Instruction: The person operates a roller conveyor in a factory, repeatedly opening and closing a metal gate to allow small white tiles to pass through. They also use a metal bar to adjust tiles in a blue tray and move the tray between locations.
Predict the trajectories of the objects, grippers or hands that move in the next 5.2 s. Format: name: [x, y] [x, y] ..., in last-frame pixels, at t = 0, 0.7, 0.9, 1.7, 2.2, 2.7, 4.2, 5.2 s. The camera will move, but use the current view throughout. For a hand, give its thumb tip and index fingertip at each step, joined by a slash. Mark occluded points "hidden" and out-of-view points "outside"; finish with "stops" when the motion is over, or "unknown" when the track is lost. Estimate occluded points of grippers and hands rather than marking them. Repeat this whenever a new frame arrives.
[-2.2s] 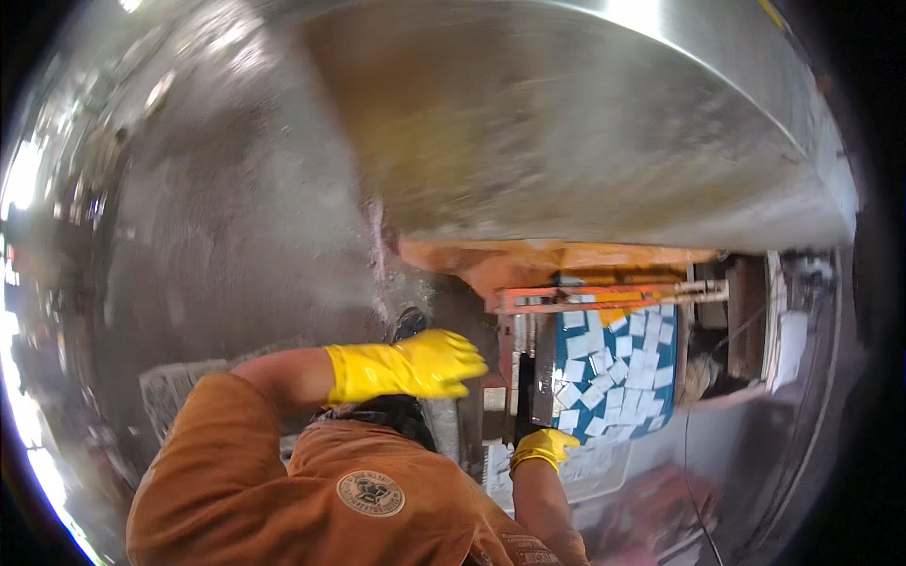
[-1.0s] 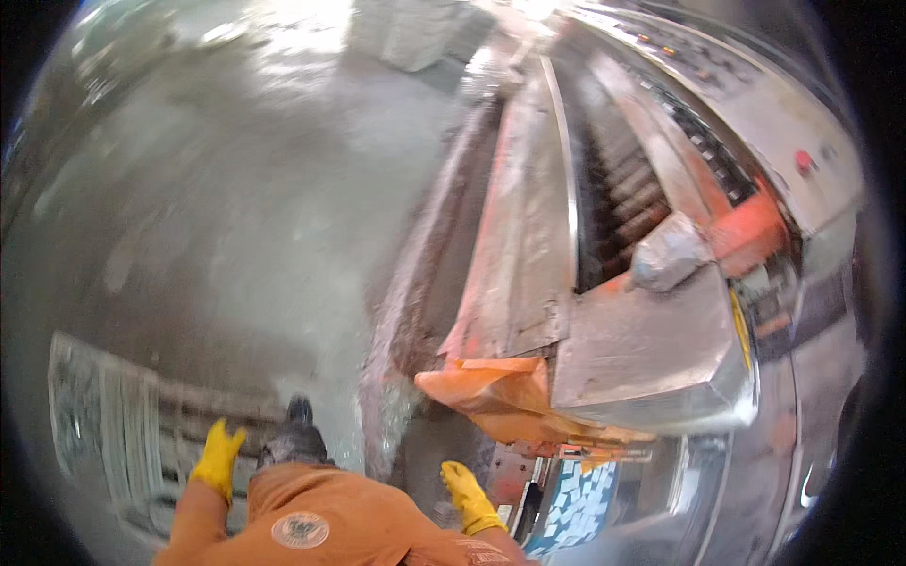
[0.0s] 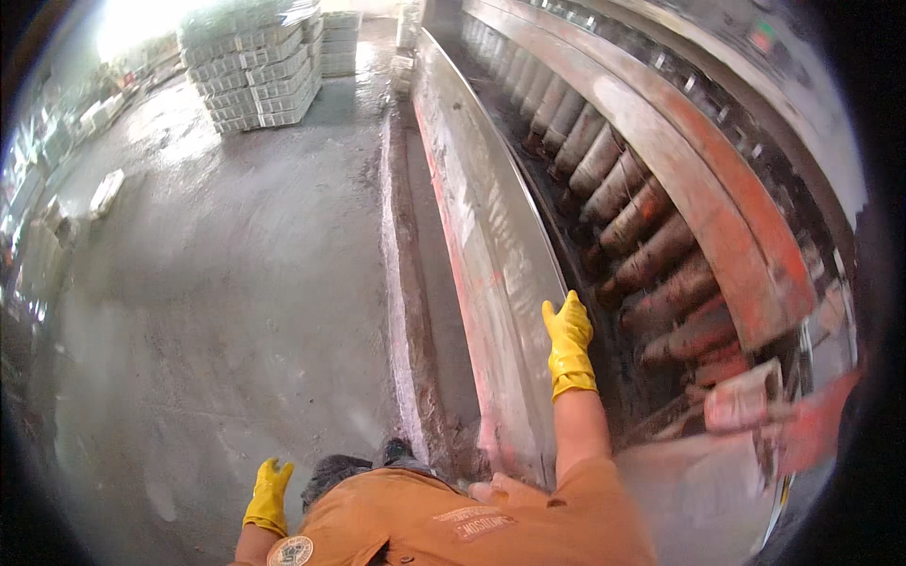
long metal gate panel: [488, 233] [488, 233] [488, 233] [488, 233] [488, 233] [488, 233] [420, 56] [423, 54]
left hand: [292, 471]/[276, 461] [249, 325]/[238, 327] [292, 248]/[286, 246] [268, 218]/[257, 226] [276, 146]/[267, 150] [308, 122]/[301, 126] [431, 45]/[431, 44] [433, 45]/[438, 48]
right hand: [545, 306]/[572, 295] [582, 294]/[588, 305] [586, 293]/[590, 307] [468, 116]/[483, 105] [452, 99]/[470, 89] [433, 69]/[446, 74] [446, 61]/[450, 65] [455, 60]/[457, 66]

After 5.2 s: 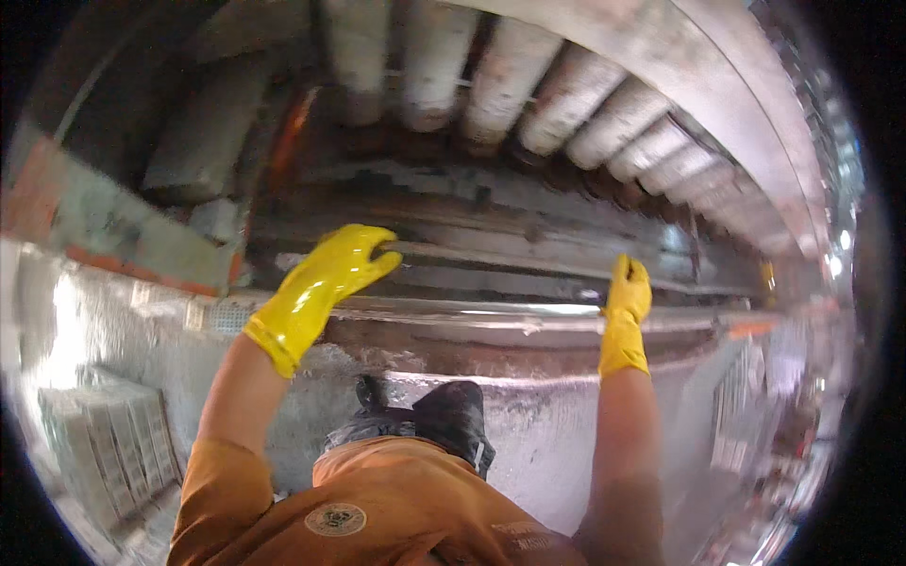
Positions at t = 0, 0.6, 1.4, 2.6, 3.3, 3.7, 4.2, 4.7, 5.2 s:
long metal gate panel: [467, 317] [493, 297] [465, 284] [495, 347] [490, 348] [491, 345] [509, 344] [511, 335] [522, 339]
left hand: [393, 258]/[385, 234] [377, 230]/[370, 216] [382, 227]/[376, 208] [379, 217]/[373, 184] [398, 223]/[386, 183] unknown
right hand: [621, 255]/[627, 258] [612, 236]/[618, 240] [596, 255]/[601, 248] [592, 315]/[599, 307] [596, 319]/[602, 308] [595, 318]/[602, 307] [592, 311]/[600, 305] [607, 309]/[617, 295] [667, 281]/[673, 277]

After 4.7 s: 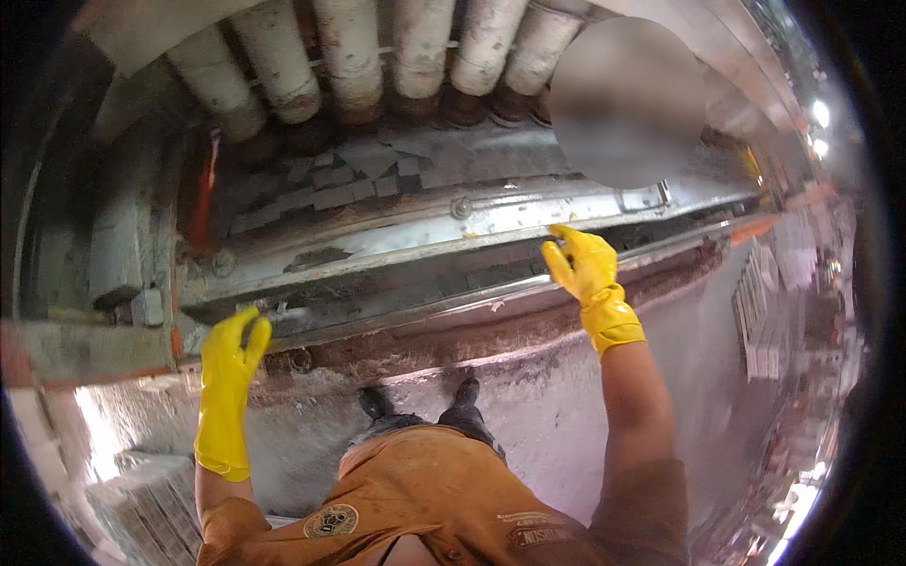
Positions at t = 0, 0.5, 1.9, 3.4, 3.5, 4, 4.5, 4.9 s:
long metal gate panel: [446, 306] [458, 306] [417, 297] [442, 326] [442, 335] [446, 349] [461, 348] [472, 343]
left hand: [277, 327]/[260, 305] [232, 287]/[214, 292] [208, 258]/[190, 267] [218, 304]/[199, 310] [219, 312]/[199, 317] [221, 334]/[213, 339] [227, 336]/[218, 342] [225, 333]/[212, 336]
right hand: [547, 249]/[556, 231] [625, 203]/[634, 198] [636, 168]/[667, 159] [640, 205]/[645, 215] [639, 209]/[644, 220] [642, 223]/[647, 231] [646, 228]/[650, 234] [646, 231]/[655, 227]

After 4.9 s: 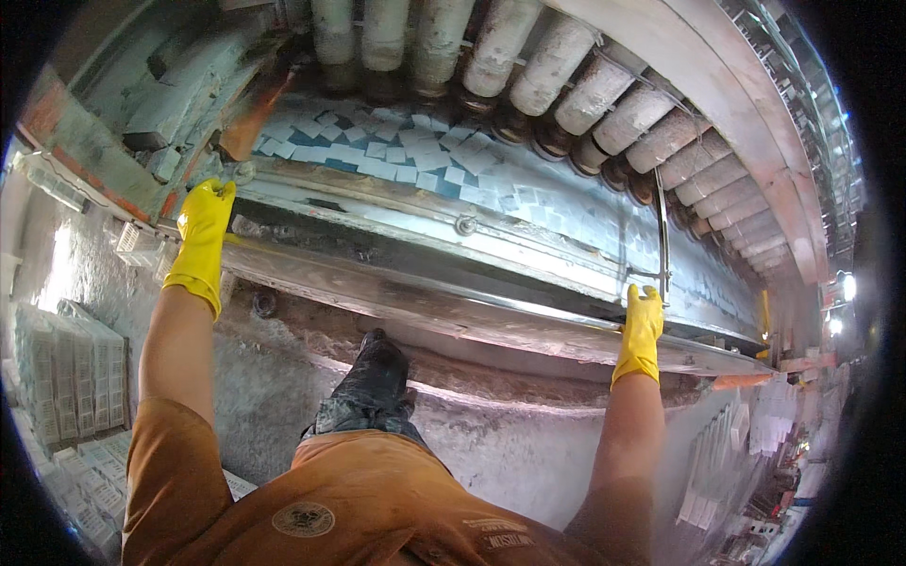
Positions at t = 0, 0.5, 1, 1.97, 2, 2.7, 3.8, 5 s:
long metal gate panel: [425, 297] [436, 296] [446, 272] [457, 243] [458, 241] [471, 216] [459, 264] [458, 274]
left hand: [229, 184]/[216, 186] [227, 179]/[216, 182] [235, 158]/[221, 164] [246, 132]/[230, 139] [247, 131]/[231, 138] [257, 114]/[240, 121] [235, 150]/[221, 157] [237, 158]/[223, 164]
right hand: [631, 284]/[642, 289] [632, 275]/[647, 282] [633, 253]/[644, 263] [632, 234]/[648, 243] [633, 233]/[648, 242] [631, 213]/[646, 224] [636, 243]/[647, 254] [640, 256]/[660, 261]

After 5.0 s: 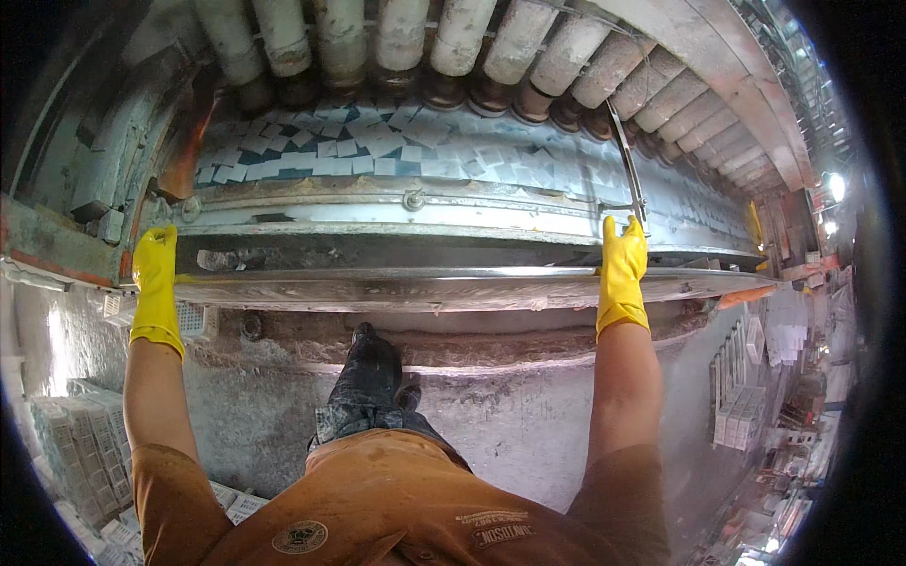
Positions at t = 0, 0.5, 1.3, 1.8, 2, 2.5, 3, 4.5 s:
long metal gate panel: [411, 290] [414, 287] [407, 287] [406, 286] [405, 284] [404, 271] [399, 241] [406, 278]
left hand: [170, 226]/[161, 235] [169, 227]/[160, 234] [169, 223]/[160, 231] [169, 221]/[159, 229] [168, 219]/[159, 227] [168, 208]/[158, 218] [172, 190]/[161, 198] [165, 217]/[156, 223]
right hand: [608, 217]/[632, 217] [607, 216]/[630, 217] [607, 213]/[628, 216] [608, 210]/[627, 214] [609, 208]/[629, 212] [609, 201]/[639, 200] [602, 183]/[636, 182] [609, 206]/[645, 206]

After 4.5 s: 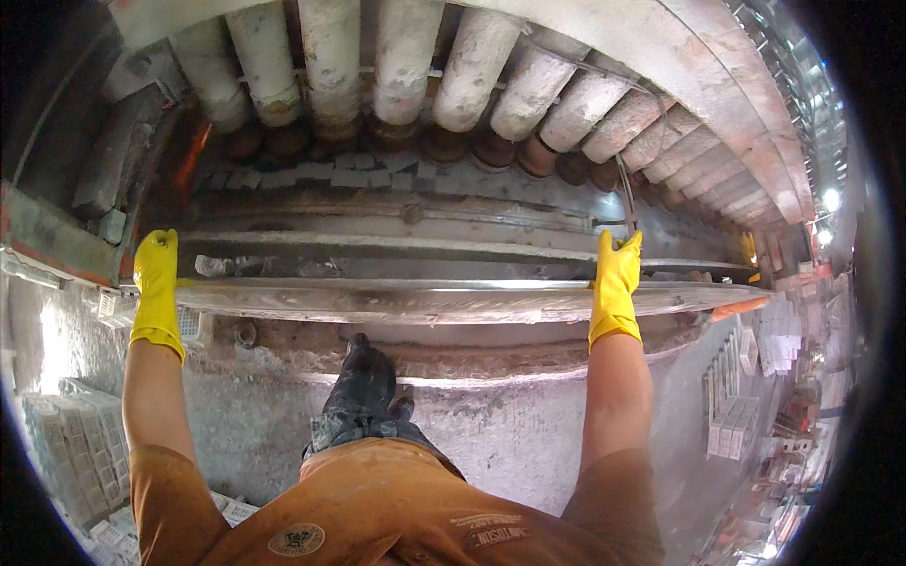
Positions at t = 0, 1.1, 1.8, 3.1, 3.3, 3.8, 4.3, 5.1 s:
long metal gate panel: [408, 301] [413, 341] [410, 345] [367, 344] [366, 340] [363, 312] [359, 290] [305, 289]
left hand: [170, 230]/[161, 235] [169, 265]/[162, 270] [167, 267]/[159, 273] [165, 255]/[157, 261] [164, 253]/[156, 260] [158, 233]/[150, 241] [157, 211]/[150, 221] [187, 228]/[178, 223]
right hand: [604, 231]/[639, 231] [612, 264]/[649, 262] [610, 269]/[633, 268] [604, 258]/[625, 257] [602, 254]/[621, 255] [596, 234]/[613, 236] [593, 215]/[611, 217] [513, 205]/[530, 197]

